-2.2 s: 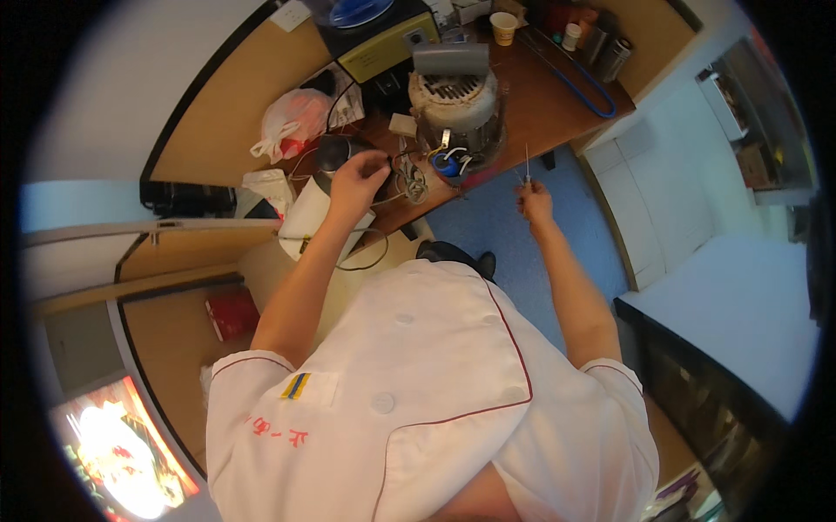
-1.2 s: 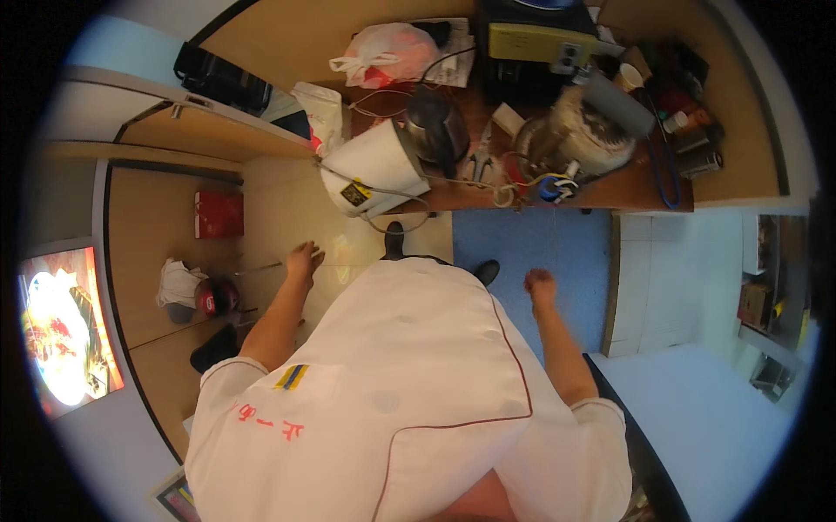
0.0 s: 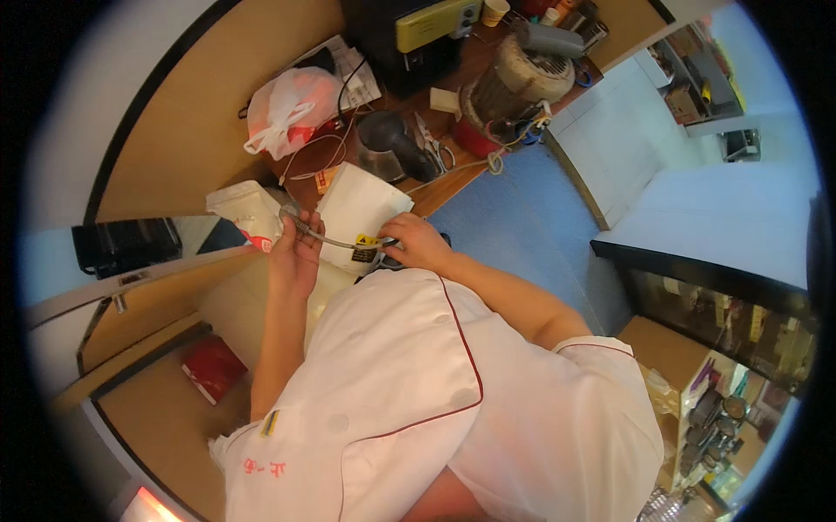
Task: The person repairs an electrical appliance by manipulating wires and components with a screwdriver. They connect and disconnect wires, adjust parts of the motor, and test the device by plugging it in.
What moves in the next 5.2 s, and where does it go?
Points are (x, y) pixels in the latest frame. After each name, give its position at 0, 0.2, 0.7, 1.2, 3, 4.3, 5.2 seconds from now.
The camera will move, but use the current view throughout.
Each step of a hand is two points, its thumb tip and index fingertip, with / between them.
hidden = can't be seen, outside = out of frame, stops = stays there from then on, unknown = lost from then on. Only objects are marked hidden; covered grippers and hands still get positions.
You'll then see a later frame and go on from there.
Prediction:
grey power plug with cord: (290, 213) (323, 206) (375, 171) (338, 16) hidden hidden (292, 17)
left hand: (283, 219)/(294, 214) (315, 206)/(330, 204) (365, 168)/(388, 184) (338, 59)/(367, 59) unknown
right hand: (385, 252)/(383, 237) (429, 243)/(432, 227) (589, 84)/(587, 79) (574, 57)/(574, 50) (567, 61)/(567, 58) (585, 68)/(581, 66) (579, 71)/(574, 70)

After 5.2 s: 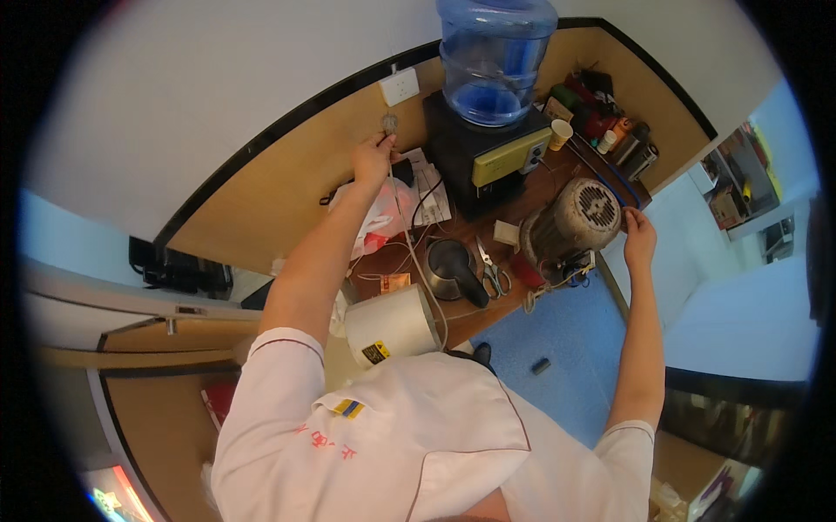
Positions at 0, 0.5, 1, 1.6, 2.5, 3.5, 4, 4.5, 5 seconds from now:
grey power plug with cord: (389, 124) (412, 105) (412, 103) (412, 98) (407, 94) (408, 93) (406, 96) (396, 93) (405, 92)
left hand: (395, 133)/(399, 136) (416, 114)/(420, 118) (418, 112)/(418, 117) (418, 102)/(415, 110) (414, 96)/(421, 103) (417, 95)/(418, 106) (415, 100)/(417, 108) (403, 96)/(401, 109) (414, 95)/(421, 105)

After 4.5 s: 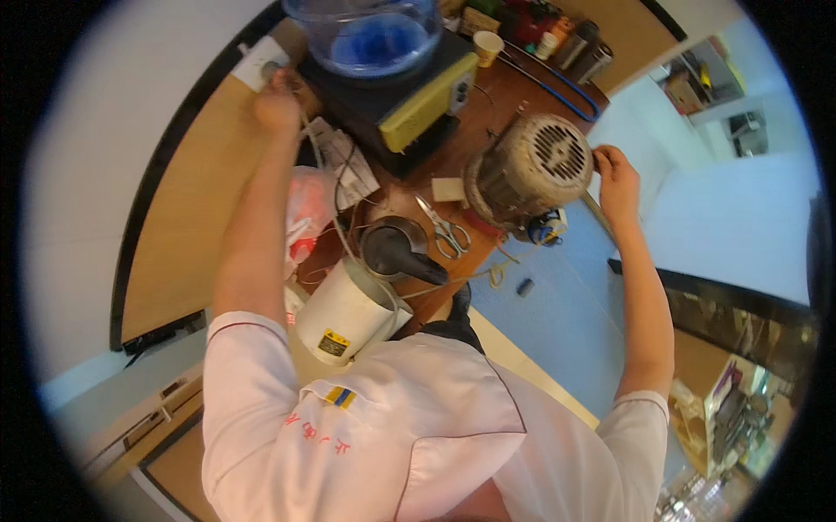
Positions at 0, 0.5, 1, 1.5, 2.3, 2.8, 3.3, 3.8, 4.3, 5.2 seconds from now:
grey power plug with cord: (270, 70) (279, 66) (278, 67) (280, 66) (283, 70) (305, 79) (306, 73) (300, 72) (282, 73) (284, 68)
worn metal electric motor: (529, 170) (533, 172) (531, 172) (535, 173) (538, 173) (540, 180) (544, 181) (541, 178) stops
left hand: (279, 72)/(283, 85) (291, 66)/(303, 73) (293, 72)/(302, 78) (291, 73)/(303, 78) (301, 78)/(301, 91) (312, 86)/(315, 99) (311, 84)/(316, 91) (308, 79)/(313, 89) (289, 80)/(295, 86) (298, 74)/(306, 80)
right hand: (600, 154)/(596, 151) (602, 158)/(597, 156) (600, 156)/(598, 153) (604, 160)/(599, 158) (608, 158)/(604, 157) (612, 165)/(608, 164) (615, 165)/(610, 165) (613, 162)/(608, 162) stops

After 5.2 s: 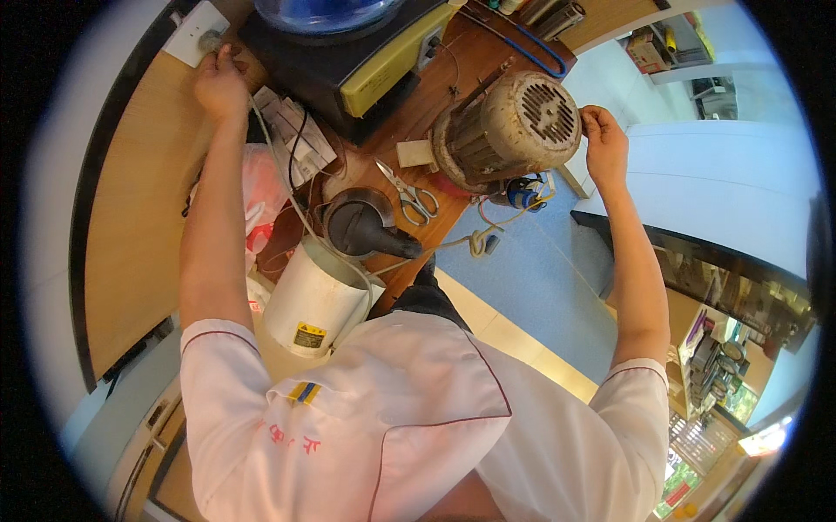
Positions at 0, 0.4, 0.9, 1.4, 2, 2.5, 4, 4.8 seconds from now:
grey power plug with cord: (210, 42) (239, 65) (187, 120) (308, 245) (301, 269) (297, 296) hidden hidden
blue capacitor: (526, 197) (526, 197) (526, 197) (526, 197) (526, 197) (526, 197) (538, 186) (548, 197)
left hand: (227, 45)/(236, 51) (252, 69)/(255, 74) (202, 137)/(206, 120) (304, 260)/(315, 232) (305, 276)/(303, 251) (306, 299)/(294, 275) (269, 316)/(255, 307) (301, 299)/(287, 278)
right hand: (586, 114)/(580, 112) (587, 114)/(580, 111) (581, 109)/(574, 105) (573, 100)/(570, 94) (570, 96)/(564, 88) (568, 95)/(563, 85) (524, 180)/(523, 172) (537, 191)/(532, 177)

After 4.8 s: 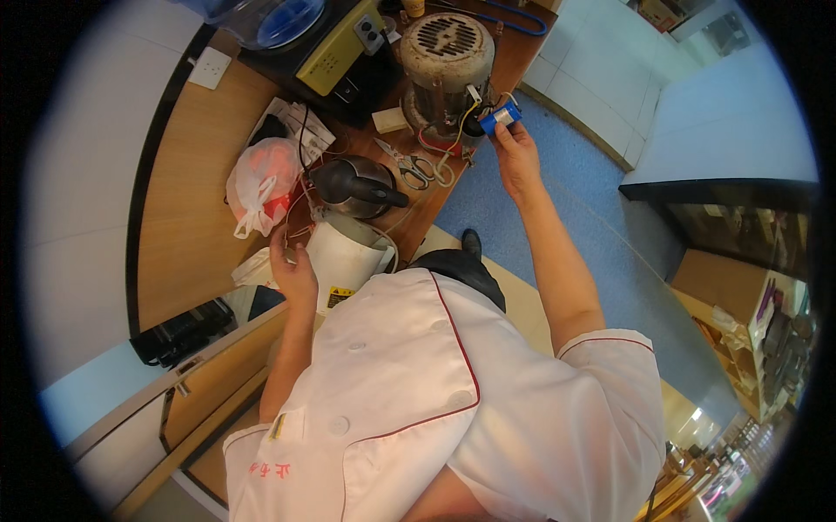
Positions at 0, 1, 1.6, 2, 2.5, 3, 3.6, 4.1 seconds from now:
blue capacitor: (500, 119) (533, 108) (537, 131) (545, 144) (549, 151) (553, 146) (519, 151) (518, 151)
black capacitor: (474, 127) (474, 127) (472, 129) (471, 128) (482, 126) (486, 125) (505, 140) (495, 160)
left hand: (299, 244)/(287, 226) (486, 161)/(464, 124) (481, 139)/(467, 116) (480, 134)/(469, 111) (491, 135)/(484, 111) (493, 135)/(488, 108) (506, 149)/(519, 120) (508, 161)/(491, 130)
right hand: (499, 122)/(496, 113) (540, 102)/(520, 108) (543, 123)/(506, 116) (548, 145)/(521, 133) (557, 149)/(526, 139) (559, 142)/(533, 146) (515, 129)/(503, 130) (505, 139)/(498, 134)

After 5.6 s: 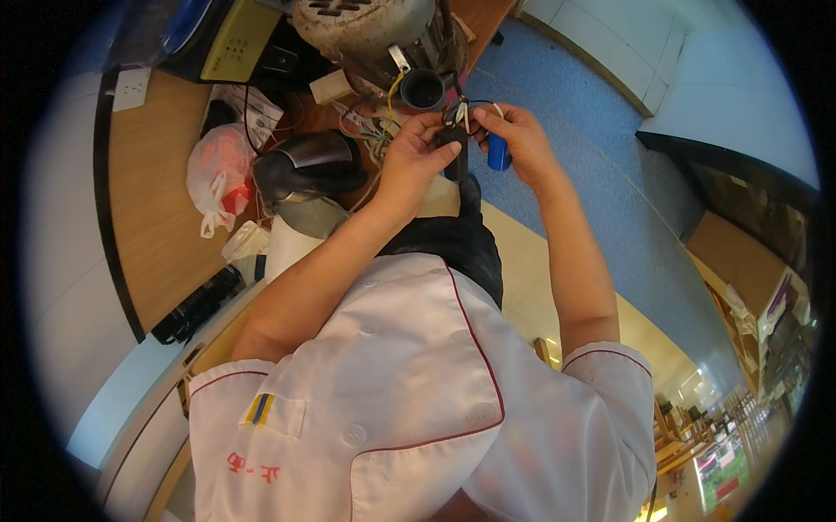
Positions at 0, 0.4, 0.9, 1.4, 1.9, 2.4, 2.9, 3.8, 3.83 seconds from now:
black capacitor: (455, 153) (450, 150) (459, 159) (451, 157) (440, 141) (454, 161) (452, 160) (452, 174) (452, 174)
left hand: (455, 145)/(451, 117) (460, 141)/(456, 121) (440, 120)/(455, 126) (454, 123)/(457, 124) (452, 127)/(451, 128) (453, 125)/(453, 124) (457, 124)/(457, 123) (462, 131)/(465, 129) (462, 131)/(465, 129)
right hand: (478, 109)/(466, 115) (462, 117)/(461, 116) (467, 117)/(463, 115) (461, 122)/(458, 121) (461, 125)/(461, 126) (467, 121)/(465, 127) stops

